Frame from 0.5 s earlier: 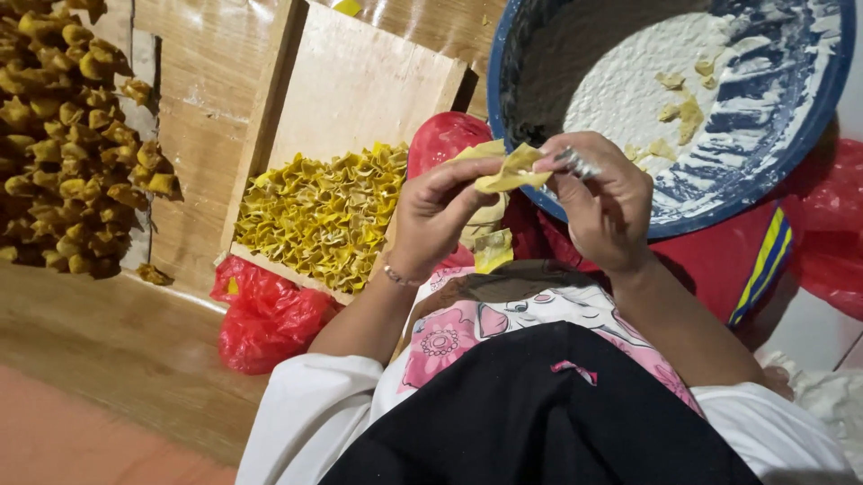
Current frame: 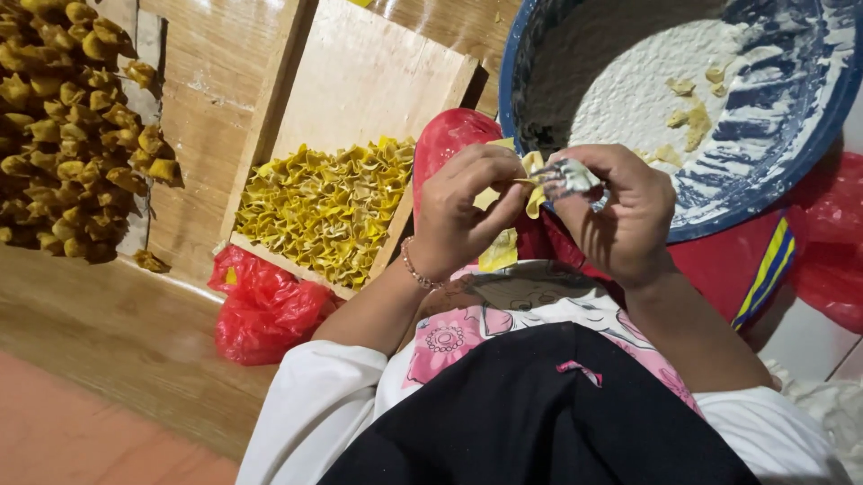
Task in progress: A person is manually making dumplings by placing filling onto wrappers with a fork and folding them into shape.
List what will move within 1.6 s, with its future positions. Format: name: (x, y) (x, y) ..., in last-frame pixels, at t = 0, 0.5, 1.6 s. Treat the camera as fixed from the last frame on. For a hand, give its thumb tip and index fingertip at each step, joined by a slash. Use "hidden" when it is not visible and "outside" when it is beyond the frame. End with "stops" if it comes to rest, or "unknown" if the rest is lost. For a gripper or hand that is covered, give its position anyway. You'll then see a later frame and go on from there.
yellow dumpling wrapper with filling: (533, 182) (508, 206) hidden
metal fork: (570, 178) (578, 153) (560, 160)
left hand: (528, 186)/(530, 178) (500, 202)/(514, 198) (325, 147)/(333, 142)
right hand: (546, 175)/(561, 160) (543, 185)/(564, 155) (585, 176)/(576, 153)

